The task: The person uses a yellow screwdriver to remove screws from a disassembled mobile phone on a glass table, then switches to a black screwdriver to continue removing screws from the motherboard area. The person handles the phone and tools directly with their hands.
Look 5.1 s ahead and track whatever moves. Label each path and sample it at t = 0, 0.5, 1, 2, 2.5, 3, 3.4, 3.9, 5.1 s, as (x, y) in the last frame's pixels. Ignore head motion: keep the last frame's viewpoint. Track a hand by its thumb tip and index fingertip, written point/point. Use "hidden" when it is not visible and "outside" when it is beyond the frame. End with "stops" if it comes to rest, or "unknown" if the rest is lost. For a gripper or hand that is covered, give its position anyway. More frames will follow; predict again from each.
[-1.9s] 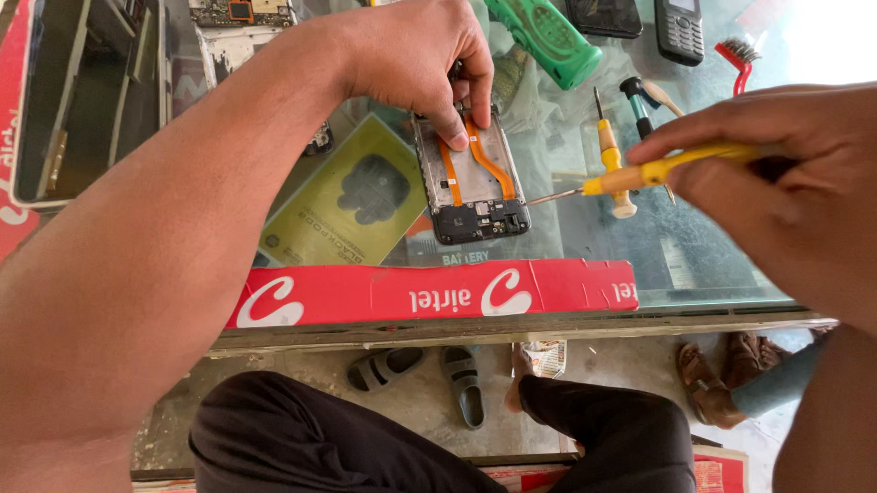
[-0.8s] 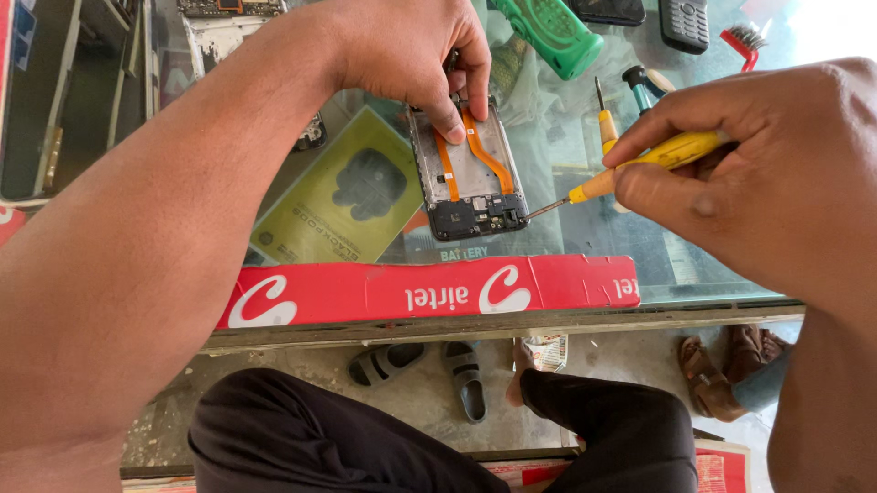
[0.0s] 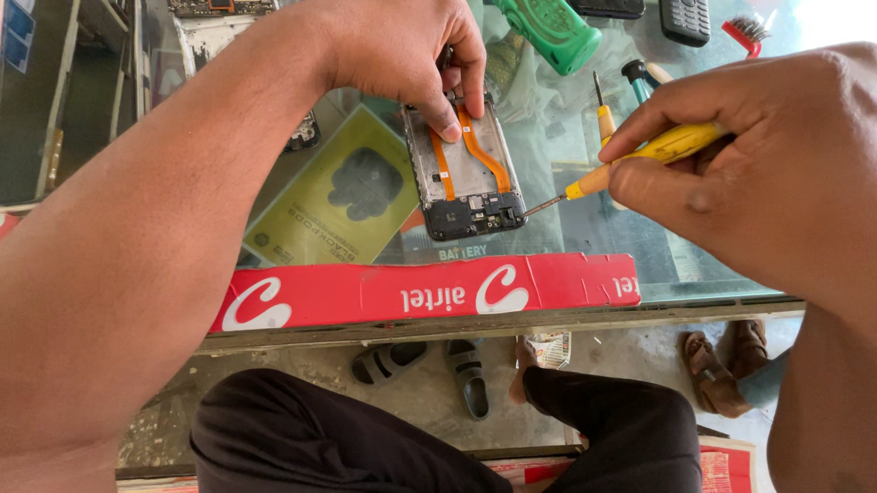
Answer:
yellow screwdriver with long shaft: (625, 167) (606, 170) (590, 174) (565, 181) (555, 192) (553, 190) (560, 185) (565, 185) (540, 181)
right hand: (620, 171)/(620, 148) (568, 178)/(604, 165) (574, 169)/(618, 165) (570, 161)/(649, 164) (590, 151)/(567, 138) (579, 165)/(565, 117) (575, 153)/(578, 117) (577, 171)/(568, 120) (508, 211)/(530, 184)

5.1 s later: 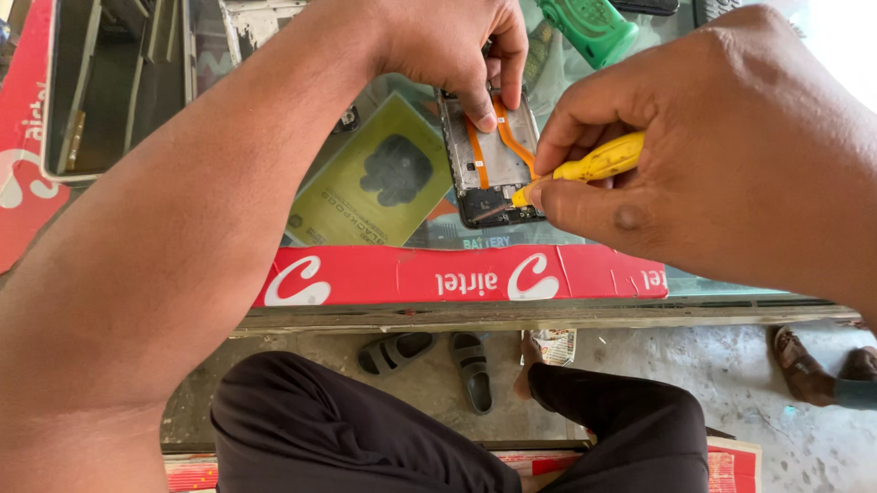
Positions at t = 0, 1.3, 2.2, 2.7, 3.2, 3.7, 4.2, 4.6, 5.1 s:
yellow screwdriver with long shaft: (569, 174) (562, 171) (498, 195) (522, 177) (523, 171) (508, 187) (515, 179) (516, 181) (508, 188)
left hand: (483, 137)/(508, 111) (489, 137)/(507, 111) (491, 136)/(488, 104) (497, 140)/(499, 108) (508, 149)/(512, 116) (507, 157)/(513, 122) (515, 151)/(524, 117) (511, 145)/(523, 113) (503, 138)/(519, 108)
right hand: (535, 203)/(558, 177) (547, 199)/(556, 173) (539, 161)/(581, 159) (521, 210)/(508, 187) (502, 192)/(498, 133) (507, 176)/(479, 109) (521, 142)/(513, 98) (513, 164)/(548, 132) (516, 167)/(511, 126)

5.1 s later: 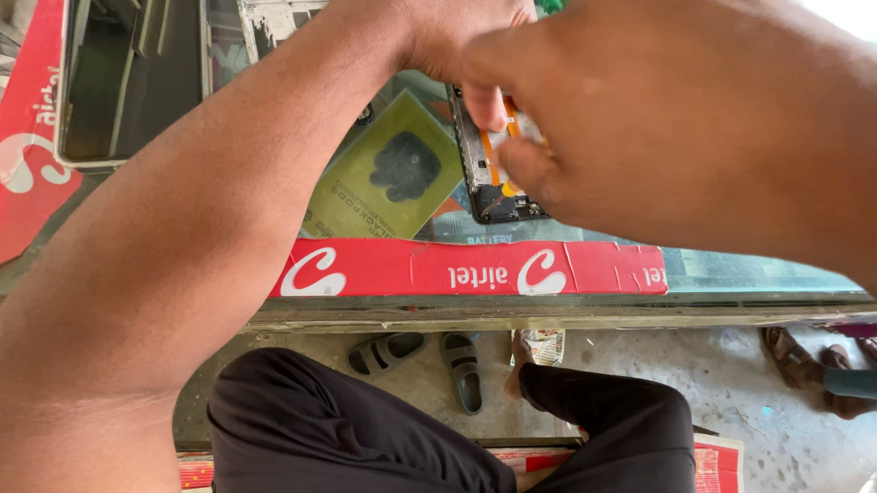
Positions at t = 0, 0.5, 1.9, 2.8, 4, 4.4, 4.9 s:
yellow screwdriver with long shaft: (513, 186) (532, 153) (675, 151) (638, 171) stops
left hand: (504, 138)/(520, 110) (501, 140)/(518, 110) (477, 136)/(502, 128) (430, 222)/(441, 192) (434, 194)/(429, 194) (425, 178)/(413, 169) (263, 75)/(260, 75)
right hand: (522, 166)/(517, 126) (515, 180)/(480, 113) (651, 162)/(656, 169) (582, 164)/(595, 155) (518, 209)/(515, 170) stops

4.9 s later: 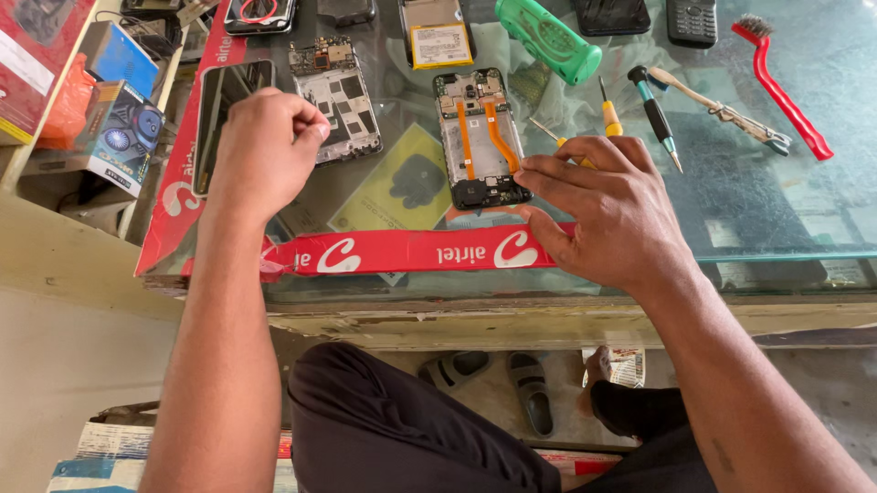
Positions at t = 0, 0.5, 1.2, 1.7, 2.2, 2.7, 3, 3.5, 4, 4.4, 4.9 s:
yellow screwdriver with long shaft: (569, 148) (569, 148) (569, 148) (569, 148) (569, 148) (569, 148) (569, 148) (589, 143) (594, 186) (595, 183) (536, 180)
left hand: (323, 128)/(321, 129) (475, 211)/(470, 171) (474, 213)/(481, 170) (491, 206)/(486, 180) (493, 189)/(477, 184) (495, 191)/(480, 181) (492, 189)/(482, 182) (496, 189)/(485, 182) (499, 187)/(486, 181) (497, 190)/(483, 187) (493, 187)/(483, 190)
right hand: (527, 214)/(524, 178) (534, 211)/(530, 167) (543, 208)/(536, 168) (539, 207)/(531, 162) (536, 208)/(532, 167) (541, 208)/(539, 169) (645, 149)/(646, 126) (598, 152)/(617, 135) (638, 188)/(611, 176) (641, 183)/(612, 174) (618, 161)/(631, 150)

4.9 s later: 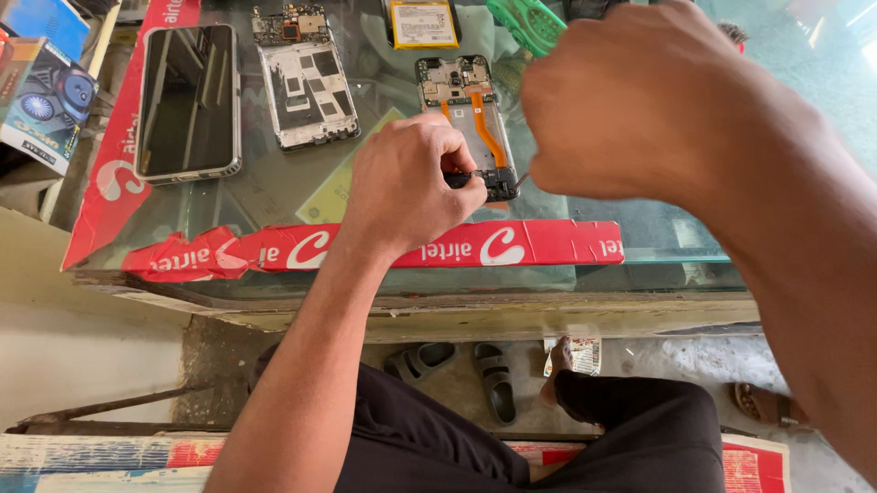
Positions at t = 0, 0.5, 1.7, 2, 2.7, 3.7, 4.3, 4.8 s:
yellow screwdriver with long shaft: (528, 175) (523, 163) (527, 171) (524, 178) (561, 126) (530, 166) stops
black plastic speaker cover: (482, 183) (487, 184) (484, 185) (485, 185) (485, 179) (480, 176) (448, 137) (305, 90)
left hand: (472, 180)/(462, 182) (479, 183)/(465, 185) (477, 185)/(463, 184) (478, 187)/(462, 183) (477, 174)/(467, 169) (479, 174)/(467, 164) (444, 141)/(435, 134) (302, 97)/(284, 97)
right hand: (600, 158)/(611, 148) (567, 161)/(518, 154) (554, 147)/(540, 114) (533, 165)/(540, 103) (570, 149)/(580, 128) (520, 195)/(526, 172) (558, 185)/(555, 165) (563, 191)/(562, 175)

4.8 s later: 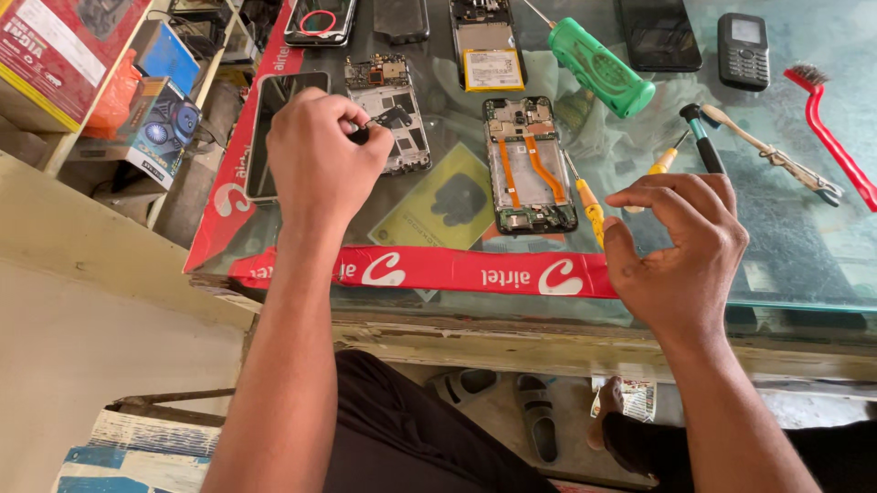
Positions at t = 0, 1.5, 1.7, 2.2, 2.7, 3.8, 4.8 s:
black plastic speaker cover: (380, 125) (393, 140) stops
left hand: (375, 130)/(359, 130) (519, 237)/(514, 226) (518, 237)/(514, 228) (519, 240)/(514, 230) (519, 240)/(514, 231) (515, 238)/(513, 228) (505, 232)/(498, 206)
right hand: (619, 225)/(619, 210) (563, 244)/(559, 209) (562, 244)/(553, 213) (561, 244)/(562, 215) (561, 247)/(564, 215) (572, 248)/(566, 229) (577, 247)/(574, 204)

